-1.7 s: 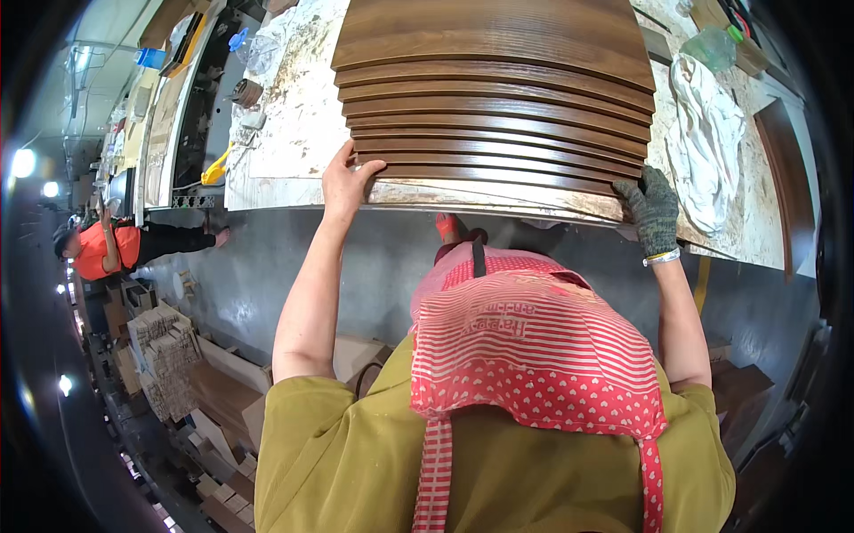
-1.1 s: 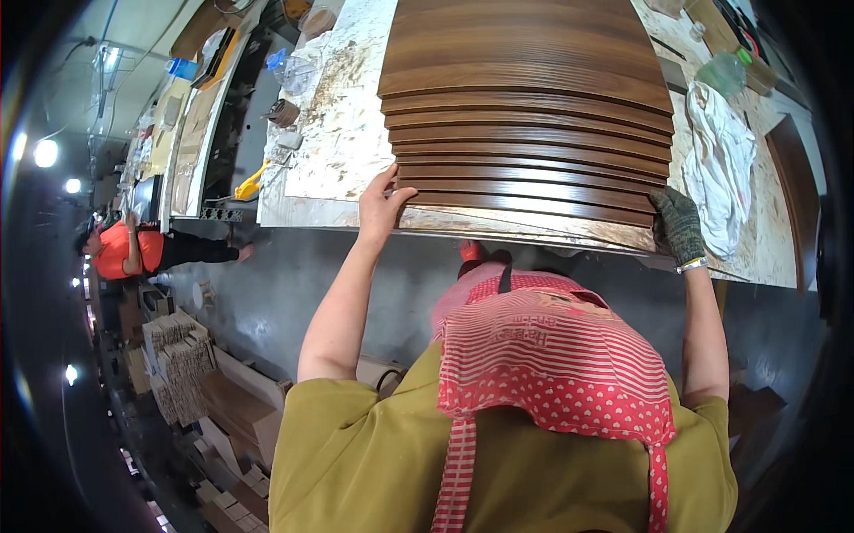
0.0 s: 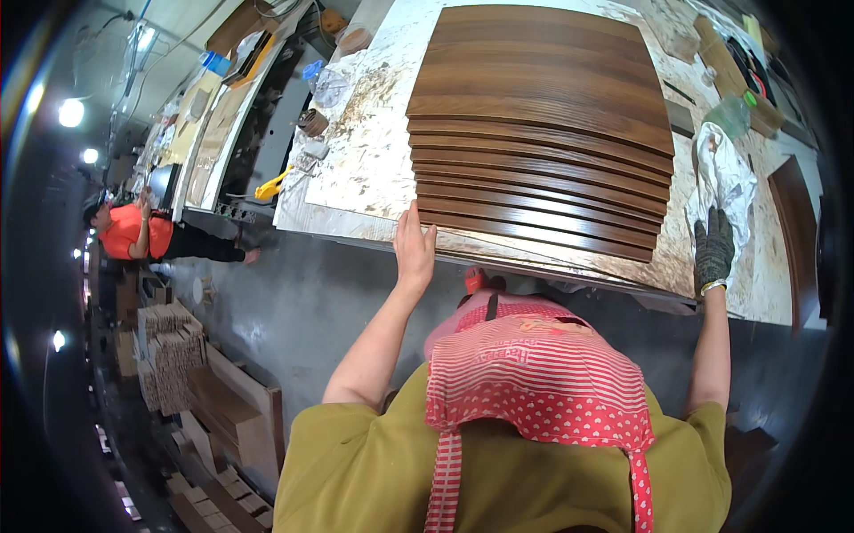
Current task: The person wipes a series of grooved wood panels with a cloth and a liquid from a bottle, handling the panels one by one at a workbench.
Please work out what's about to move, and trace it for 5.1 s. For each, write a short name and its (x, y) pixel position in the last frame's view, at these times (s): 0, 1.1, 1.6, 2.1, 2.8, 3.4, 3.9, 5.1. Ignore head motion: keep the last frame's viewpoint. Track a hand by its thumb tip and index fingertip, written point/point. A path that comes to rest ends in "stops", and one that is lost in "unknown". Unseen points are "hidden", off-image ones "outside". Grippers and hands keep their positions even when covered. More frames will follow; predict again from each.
small grey sponge block: (315, 148) (315, 148) (315, 148) (315, 148) (318, 147) (329, 115) (308, 113) (309, 123)
left hand: (431, 228)/(410, 203) (417, 169)/(413, 159) (416, 171)/(403, 160) (430, 129)/(421, 120) (308, 122)/(306, 125) (303, 113)/(303, 116) (301, 102)/(302, 110) (302, 140)/(304, 143)
right hand: (701, 227)/(714, 209) (643, 209)/(667, 183) (649, 216)/(654, 197) (678, 161)/(684, 153) (322, 155)/(327, 136) (336, 112)/(342, 111) (326, 104)/(312, 102) (322, 116)/(314, 125)

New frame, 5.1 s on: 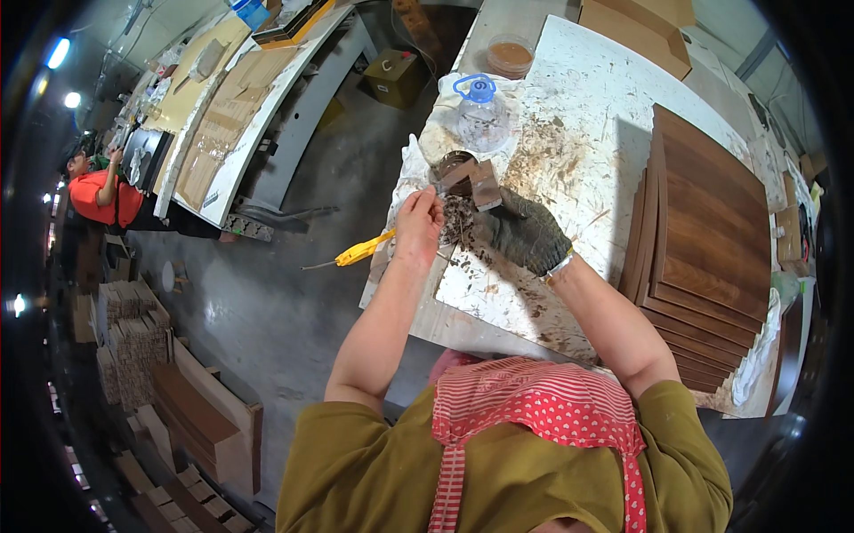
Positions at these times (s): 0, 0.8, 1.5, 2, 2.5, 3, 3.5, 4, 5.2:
small grey sponge block: (484, 185) (485, 181) (474, 190) (473, 171) (628, 310) (713, 425) (689, 441) (710, 402) (708, 403)
left hand: (429, 186)/(430, 191) (430, 180)/(432, 187) (432, 165)/(427, 168) (429, 161)/(425, 162) (412, 154)/(391, 136) (692, 196)/(688, 184) (704, 214)/(708, 206) (705, 220)/(709, 209) (692, 205)/(697, 184)
right hand: (510, 186)/(487, 190) (509, 183)/(480, 182) (483, 201)/(479, 202) (490, 194)/(493, 167) (537, 252)/(535, 252) (697, 422)/(689, 422) (675, 443)/(677, 433) (700, 407)/(712, 403) (698, 406)/(711, 404)

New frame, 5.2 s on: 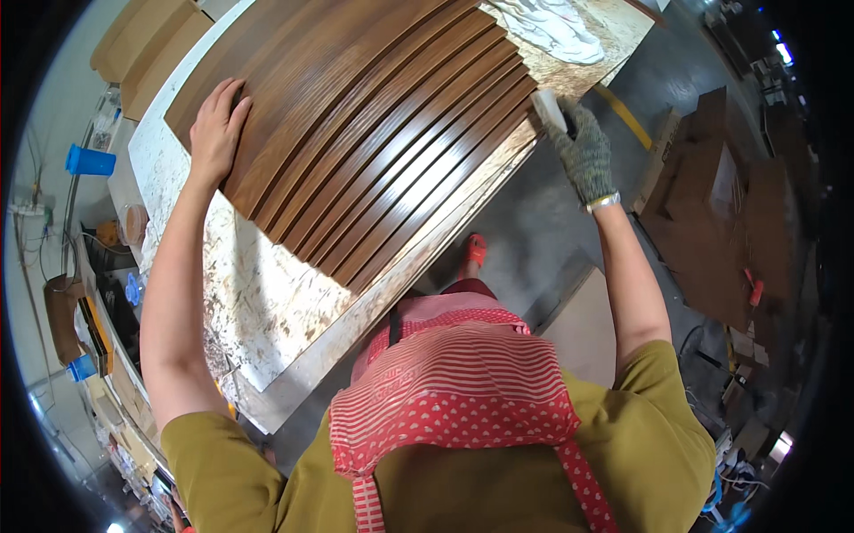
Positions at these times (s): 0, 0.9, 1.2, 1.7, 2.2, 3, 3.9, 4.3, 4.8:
small grey sponge block: (548, 111) (431, 204) (551, 79) (385, 232) (553, 77) (327, 293) (340, 236) (490, 79) (415, 126)
left hand: (245, 101)/(237, 81) (239, 100)/(236, 84) (242, 100)/(236, 85) (246, 93)/(241, 78) (241, 100)/(236, 85) (257, 84)/(250, 70) (252, 99)/(245, 78) (243, 111)/(238, 91) (244, 107)/(239, 86)
right hand: (549, 126)/(562, 102) (433, 223)/(436, 182) (551, 90)/(563, 67) (398, 256)/(391, 216) (554, 86)/(567, 69) (344, 302)/(338, 264) (358, 253)/(351, 217) (492, 91)/(506, 67) (431, 144)/(427, 107)

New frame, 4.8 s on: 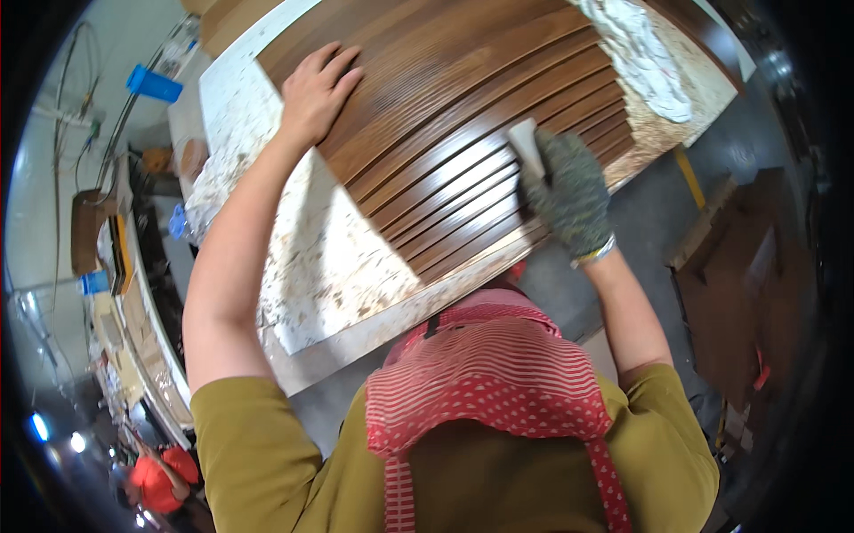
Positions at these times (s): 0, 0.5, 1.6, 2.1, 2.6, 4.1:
small grey sponge block: (526, 145) (581, 118) (625, 65) (471, 127) (593, 52) (607, 149)
left hand: (353, 73)/(351, 50) (347, 78)/(344, 56) (355, 78)/(352, 54) (351, 77)/(348, 56) (344, 84)/(344, 58) (334, 83)/(338, 57)
right hand: (536, 167)/(542, 131) (582, 133)/(595, 109) (628, 73)/(638, 58) (481, 148)/(488, 112) (595, 61)/(609, 43) (609, 166)/(623, 140)

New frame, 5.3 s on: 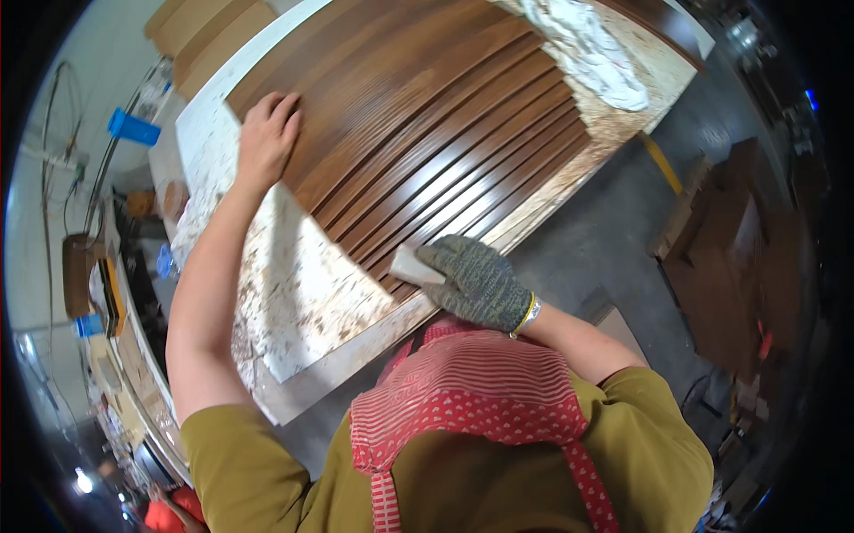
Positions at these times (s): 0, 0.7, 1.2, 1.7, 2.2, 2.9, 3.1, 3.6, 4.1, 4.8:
small grey sponge block: (414, 266) (224, 326) hidden hidden hidden hidden hidden hidden hidden hidden
white cloth rag: (587, 49) (587, 49) (587, 49) (579, 37) (444, 56) (522, 52) (386, 165) (541, 82) (427, 176) (565, 96)
left hand: (298, 114)/(298, 95) (319, 134)/(324, 134) (290, 112)/(288, 119) (299, 107)/(289, 89) (300, 108)/(290, 88) (309, 99)/(298, 81) (311, 96)/(301, 77) (318, 86)/(307, 68) unknown
right hand: (437, 280)/(428, 244) (260, 309)/(256, 298) (375, 293)/(359, 277) (568, 38)/(585, 20) (429, 97)/(388, 76) (503, 68)/(485, 41) (358, 240)/(323, 226) (523, 78)/(510, 50) (395, 222)/(374, 182) (532, 110)/(515, 85)

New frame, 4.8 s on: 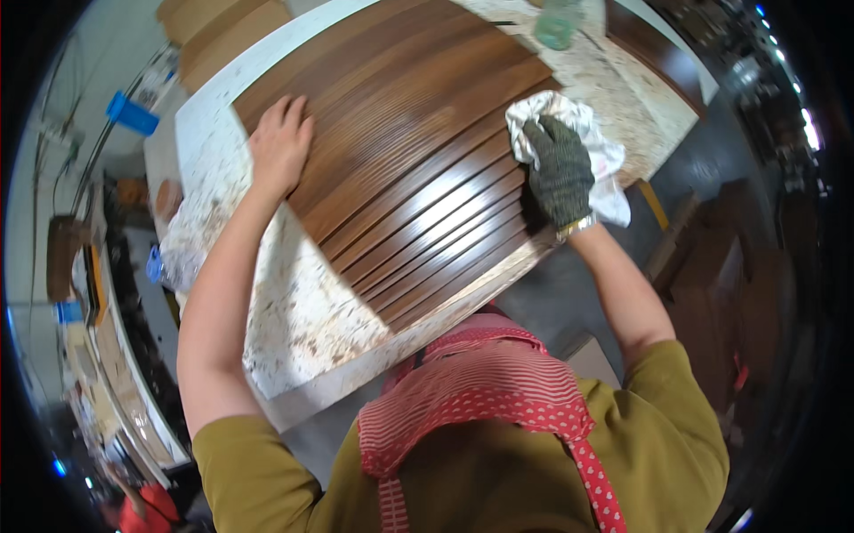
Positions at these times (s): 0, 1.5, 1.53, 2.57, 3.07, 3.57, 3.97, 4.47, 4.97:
white cloth rag: (571, 144) (396, 315) (396, 317) (519, 228) (386, 355) (510, 237) (597, 192) (593, 165) (526, 227)
right hand: (539, 156)/(525, 129) (377, 326)/(357, 309) (357, 351)/(334, 337) (506, 220)/(497, 201) (376, 352)/(359, 333) (491, 265)/(470, 231) (560, 201)/(553, 173) (590, 158)/(589, 131) (527, 225)/(522, 191)

